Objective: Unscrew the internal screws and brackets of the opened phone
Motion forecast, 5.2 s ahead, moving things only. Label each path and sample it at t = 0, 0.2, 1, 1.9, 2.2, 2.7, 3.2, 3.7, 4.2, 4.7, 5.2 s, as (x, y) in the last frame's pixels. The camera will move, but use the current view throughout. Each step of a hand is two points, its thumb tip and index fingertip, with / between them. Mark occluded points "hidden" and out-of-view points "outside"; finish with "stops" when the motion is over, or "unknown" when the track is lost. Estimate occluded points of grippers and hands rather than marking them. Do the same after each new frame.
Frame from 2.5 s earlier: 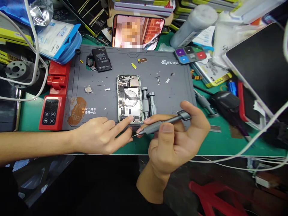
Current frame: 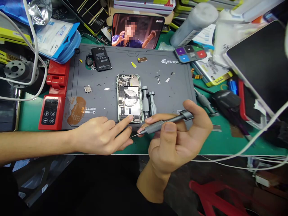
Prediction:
grey precision screwdriver: (163, 124) (167, 124) (154, 111) (144, 110) (147, 111) (146, 113) (145, 111) (145, 113) (145, 112) (145, 116) (124, 115)
left hand: (129, 141)/(127, 127) (129, 140)/(128, 127) (130, 142)/(129, 127) (130, 141)/(127, 129) (130, 141)/(127, 127) (130, 141)/(128, 128) (130, 141)/(128, 128) (130, 141)/(128, 128) (130, 141)/(125, 130) (130, 142)/(126, 129) (130, 142)/(121, 133)
right hand: (165, 123)/(188, 102) (170, 122)/(197, 101) (140, 114)/(177, 96) (139, 115)/(162, 98) (149, 115)/(166, 96) (147, 114)/(159, 96) (149, 115)/(159, 98) (150, 115)/(160, 97) (140, 117)/(163, 101) (135, 118)/(158, 107) (125, 123)/(124, 116)

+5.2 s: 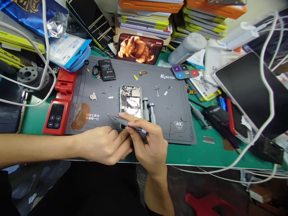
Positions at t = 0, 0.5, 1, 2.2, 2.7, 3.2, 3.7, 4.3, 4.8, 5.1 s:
grey precision screwdriver: (128, 124) (180, 126) (164, 134) (162, 132) (162, 131) (161, 131) (190, 141) (164, 127) (157, 126) (156, 128)
left hand: (132, 149)/(123, 141) (131, 148)/(132, 136) (133, 148)/(135, 134) (131, 144)/(130, 135) (130, 145)/(129, 135) (131, 146)/(130, 135) (131, 149)/(130, 138) (130, 163)/(127, 150) (132, 163)/(124, 151) (132, 166)/(121, 152)
right hand: (129, 131)/(129, 125) (183, 128)/(215, 113) (168, 134)/(187, 116) (165, 132)/(183, 115) (165, 132)/(182, 114) (164, 132)/(181, 114) (189, 144)/(245, 136) (154, 131)/(191, 123) (147, 134)/(177, 121) (162, 132)/(176, 121)

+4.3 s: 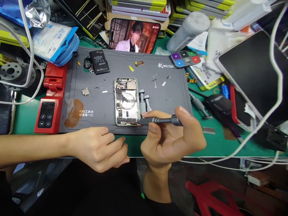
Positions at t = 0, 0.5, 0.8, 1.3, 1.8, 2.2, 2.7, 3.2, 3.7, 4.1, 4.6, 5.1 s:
grey precision screwdriver: (158, 121) (150, 121) (148, 123) (148, 125) (179, 127) (160, 127) (160, 127) (160, 126) (163, 127) stops
left hand: (126, 159)/(122, 146) (127, 159)/(120, 147) (128, 162)/(117, 148) (129, 153)/(112, 149) (129, 141)/(122, 137) (127, 139)/(125, 136) (128, 140)/(125, 136) (130, 141)/(127, 135) (131, 142)/(132, 135) (130, 141)/(137, 133) (130, 142)/(137, 132) (130, 140)/(138, 130)
right hand: (149, 125)/(185, 115) (141, 129)/(170, 114) (156, 126)/(169, 114) (156, 130)/(167, 119) (161, 126)/(226, 114) (154, 130)/(187, 108) (154, 130)/(187, 111) (155, 129)/(187, 110) (161, 130)/(193, 110) (167, 129)/(196, 110) stops

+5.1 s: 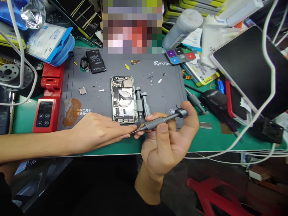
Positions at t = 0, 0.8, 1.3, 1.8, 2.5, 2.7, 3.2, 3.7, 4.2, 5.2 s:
left hand: (126, 137)/(134, 127) (126, 138)/(133, 129) (126, 138)/(132, 129) (126, 139)/(132, 130) (127, 139)/(131, 131) (128, 139)/(131, 130) (128, 140)/(131, 129) (122, 130)/(130, 118) (120, 130)/(129, 118) (120, 131)/(129, 121)
right hand: (160, 124)/(186, 104) (159, 124)/(184, 105) (160, 125)/(184, 105) (159, 124)/(181, 105) (159, 124)/(183, 105) (159, 125)/(182, 105) (162, 125)/(191, 103) (152, 124)/(194, 114) (144, 121)/(180, 110) (161, 123)/(173, 111)

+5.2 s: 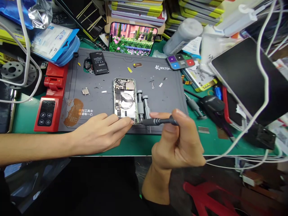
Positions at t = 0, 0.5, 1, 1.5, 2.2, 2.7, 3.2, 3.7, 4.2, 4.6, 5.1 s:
grey precision screwdriver: (158, 122) (177, 119) (165, 114) (158, 116) (159, 117) (151, 117) (147, 116) (141, 117) (146, 117) (156, 120) (149, 120)
left hand: (121, 132)/(130, 123) (122, 139)/(130, 131) (124, 139)/(130, 130) (124, 139)/(129, 129) (125, 147)/(132, 136) (126, 147)/(131, 136) stops
right hand: (163, 126)/(177, 114) (150, 119)/(207, 109) (146, 116)/(190, 100) (152, 120)/(178, 111) (143, 120)/(186, 111) (134, 120)/(170, 112) (137, 121)/(164, 111) (138, 124)/(150, 112) (134, 121)/(165, 111) (144, 124)/(177, 113) (138, 126)/(166, 117)

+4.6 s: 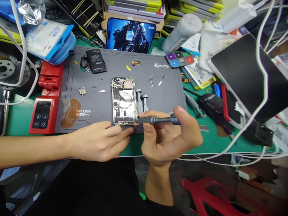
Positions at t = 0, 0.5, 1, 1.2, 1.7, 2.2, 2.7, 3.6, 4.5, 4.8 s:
grey precision screwdriver: (156, 121) (148, 121) (171, 122) (186, 112) (181, 117) (177, 116) (177, 115) (177, 115) (173, 115) (173, 115)
small square metal bracket: (82, 91) (82, 91) (82, 91) (82, 91) (79, 94) (89, 103) (104, 112) hidden (114, 108) hidden
left hand: (123, 148)/(127, 138) (124, 149)/(128, 137) (124, 154)/(129, 141) (110, 123)/(104, 126) (79, 95)/(71, 88) (86, 104)/(82, 102) (100, 116)/(97, 114) (114, 121)/(111, 109) (112, 119)/(114, 115) (103, 120)/(115, 113)
right hand: (143, 124)/(178, 114) (137, 126)/(166, 118) (160, 126)/(221, 115) (193, 113)/(222, 94) (189, 116)/(208, 101) (185, 115)/(199, 100) (184, 115)/(200, 101) (181, 115)/(199, 100) (177, 115)/(197, 100) (174, 115)/(196, 99)

